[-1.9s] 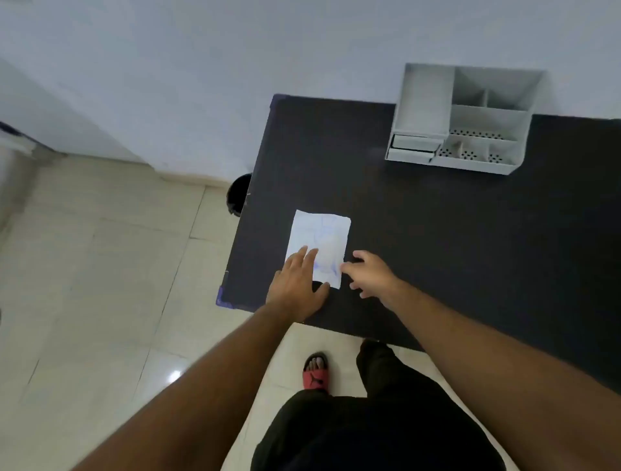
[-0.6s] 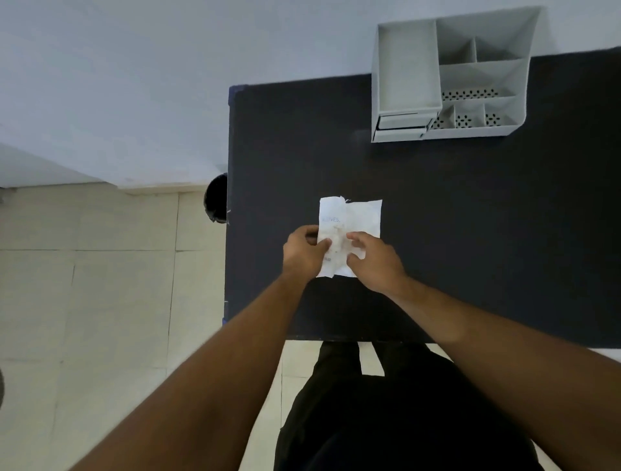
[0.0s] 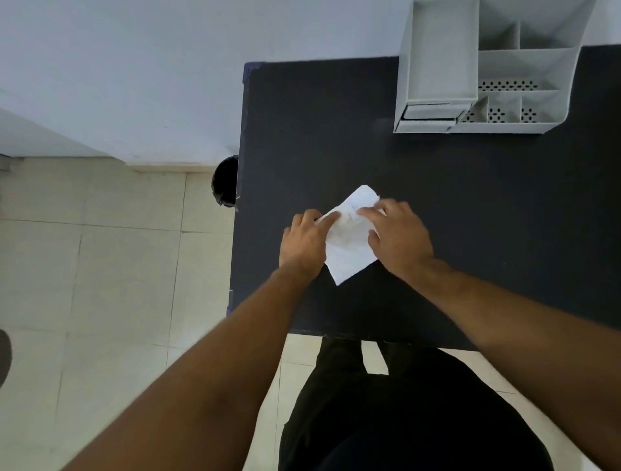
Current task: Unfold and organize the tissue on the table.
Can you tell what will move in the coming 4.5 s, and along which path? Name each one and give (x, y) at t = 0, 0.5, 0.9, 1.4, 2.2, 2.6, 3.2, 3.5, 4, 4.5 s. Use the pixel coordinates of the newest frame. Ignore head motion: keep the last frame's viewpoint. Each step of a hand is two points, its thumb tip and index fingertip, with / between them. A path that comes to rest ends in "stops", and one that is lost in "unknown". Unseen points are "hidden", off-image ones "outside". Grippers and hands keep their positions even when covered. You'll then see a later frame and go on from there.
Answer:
white paper wrapper with blue print: (351, 233) (342, 230) (337, 229) (333, 227) (336, 230) (336, 229) (350, 225) (355, 215) (349, 224) (363, 224)
left hand: (322, 240)/(332, 209) (325, 221)/(307, 205) (339, 245)/(321, 213) (350, 253)/(318, 222) (347, 255)/(320, 213) (348, 255)/(319, 212) (349, 257)/(323, 212) (377, 237)/(358, 210) (374, 213)/(379, 222) (349, 207)/(349, 217)
right hand: (373, 231)/(362, 210) (362, 234)/(362, 221) (352, 239)/(353, 211) (346, 238)/(342, 213) (351, 223)/(354, 219) (355, 206)/(355, 208) (396, 209)/(391, 210) (393, 202)/(390, 203) (392, 219)/(386, 221) (418, 212)/(405, 220)

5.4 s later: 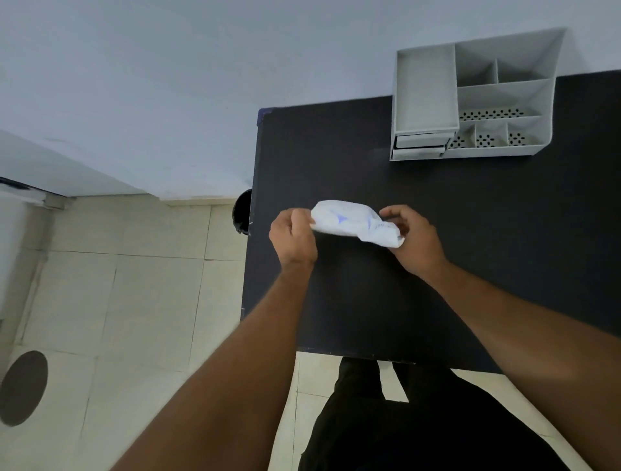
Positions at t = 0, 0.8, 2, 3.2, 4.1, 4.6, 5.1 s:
white paper wrapper with blue print: (353, 220) (368, 256) (363, 229) (346, 238) (326, 237) (323, 238) (331, 225)
left hand: (300, 213)/(311, 222) (330, 246)/(332, 251) (350, 213)/(344, 218) (313, 219)/(312, 227) (368, 242)/(360, 229) (357, 244)/(345, 228) (348, 241)/(341, 230)
right hand: (378, 240)/(382, 217) (406, 251)/(403, 249) (401, 248)/(401, 242) (401, 227)/(396, 233) (385, 224)/(374, 235) (358, 238)/(365, 235) (371, 233)/(373, 236)

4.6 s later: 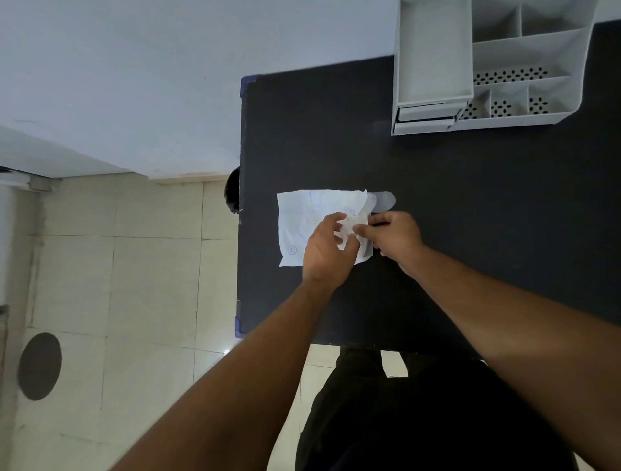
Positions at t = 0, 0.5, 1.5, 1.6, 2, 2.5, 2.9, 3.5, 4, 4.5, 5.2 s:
white paper wrapper with blue print: (318, 226) (328, 212) (331, 209) (332, 209) (332, 214) (337, 223) (331, 222) (333, 222) (332, 222) (340, 229) (340, 229)
white tissue in thin clear plastic: (357, 226) (363, 220) (368, 217) (371, 217) (374, 220) (380, 217) (384, 217) (386, 224) (390, 226) (398, 227) (405, 232)
left hand: (355, 233)/(343, 215) (346, 230)/(338, 216) (348, 210)/(332, 203) (352, 211)/(335, 203) (359, 210)/(331, 216) (368, 220)/(362, 189) (369, 221)/(355, 191) (391, 241)/(354, 194) (392, 257)/(356, 195) (378, 276)/(355, 197) (370, 274)/(355, 196)
right hand: (356, 226)/(364, 221) (371, 219)/(373, 223) (372, 227)/(367, 210) (370, 225)/(366, 209) (368, 213)/(375, 215) (382, 210)/(379, 203) (379, 202)/(382, 199) (385, 223)/(390, 210) (387, 228)/(399, 209) (403, 235)/(418, 209) (410, 243)/(421, 219)

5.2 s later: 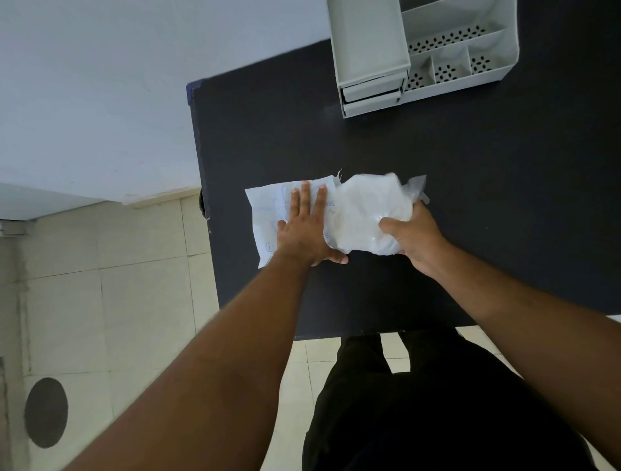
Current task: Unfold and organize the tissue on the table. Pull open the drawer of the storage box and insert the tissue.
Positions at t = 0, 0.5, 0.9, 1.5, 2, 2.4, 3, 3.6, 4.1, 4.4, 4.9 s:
white tissue in thin clear plastic: (372, 213) (379, 188) (371, 145) (310, 134) (284, 128) (283, 132) (288, 139) (295, 147) (288, 146) (270, 137) (286, 159)
gray storage box drawer: (374, 89) (374, 89) (374, 89) (374, 89) (374, 89) (372, 88) (376, 112) (380, 127) stops
left hand: (346, 261)/(318, 186) (351, 256)/(319, 179) (359, 190)/(325, 172) (297, 146)/(307, 148) (269, 137)/(277, 140) (273, 140)/(273, 135) (280, 149)/(283, 149) (285, 155)/(290, 157) (296, 162)/(291, 154) (283, 163)/(274, 148) (290, 183)/(290, 167)
right hand: (378, 222)/(386, 198) (387, 183)/(396, 169) (384, 134)/(396, 124) (327, 188)/(314, 176) (347, 123)/(340, 119) (365, 85)/(361, 90) (372, 140)/(370, 148) (381, 169)/(378, 178) (333, 155)/(342, 170) (317, 166)/(328, 150) (332, 166)/(317, 142)

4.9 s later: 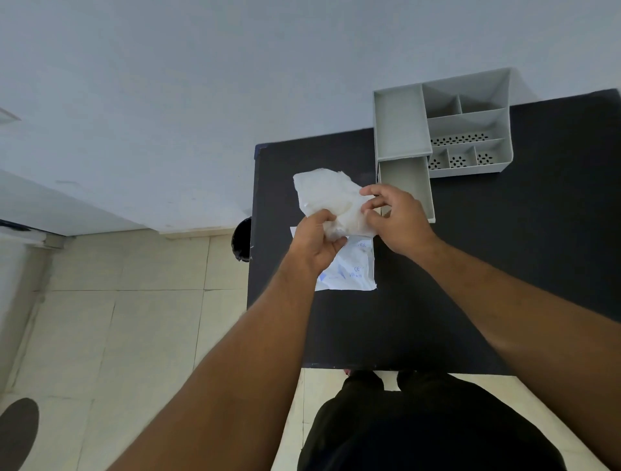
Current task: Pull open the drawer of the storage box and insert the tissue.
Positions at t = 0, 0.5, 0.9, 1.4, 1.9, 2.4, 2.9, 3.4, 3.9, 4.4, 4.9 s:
white tissue in thin clear plastic: (336, 202) (330, 207) (322, 194) (327, 206) (345, 204) (340, 197) (377, 190) (398, 198) (409, 187) stops
left hand: (337, 220)/(336, 209) (329, 221)/(334, 216) (327, 209)/(330, 202) (331, 227)/(329, 218) (348, 222)/(351, 220) (352, 227)/(350, 208) (375, 212)/(367, 202) (399, 212)/(373, 199) (405, 198)/(372, 171) (407, 202)/(387, 178) (414, 208)/(404, 186)
right hand: (371, 211)/(361, 193) (370, 205)/(371, 192) (345, 227)/(343, 227) (357, 193)/(354, 199) (366, 227)/(361, 210) (368, 210)/(360, 195) (383, 202)/(400, 190) (412, 211)/(426, 184) (421, 201)/(437, 170) (423, 201)/(426, 173) (423, 198)/(428, 182)

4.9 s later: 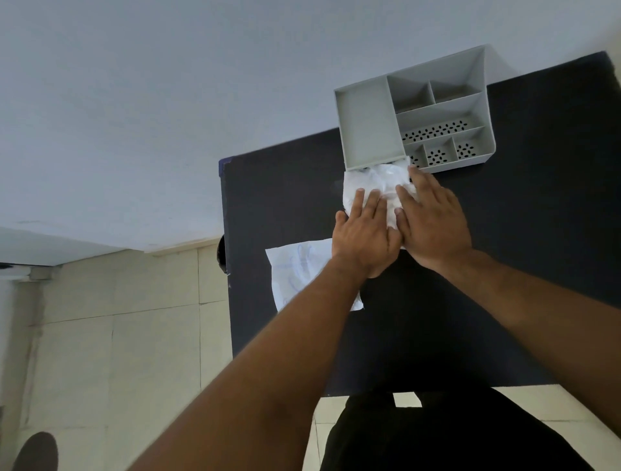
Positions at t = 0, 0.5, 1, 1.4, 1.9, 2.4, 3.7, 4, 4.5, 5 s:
left hand: (391, 223)/(379, 197) (383, 227)/(372, 203) (386, 216)/(373, 192) (381, 220)/(365, 197) (385, 214)/(365, 190) (379, 218)/(367, 199) (384, 241)/(373, 214) (382, 235)/(372, 208) (384, 230)/(372, 197) (384, 241)/(373, 206)
right hand: (400, 210)/(404, 190) (384, 212)/(389, 184) (381, 222)/(388, 182) (385, 217)/(389, 192) (384, 223)/(389, 186) (379, 213)/(387, 189) (389, 223)/(407, 189) (384, 228)/(386, 198) (379, 244)/(387, 193) (390, 246)/(386, 202)

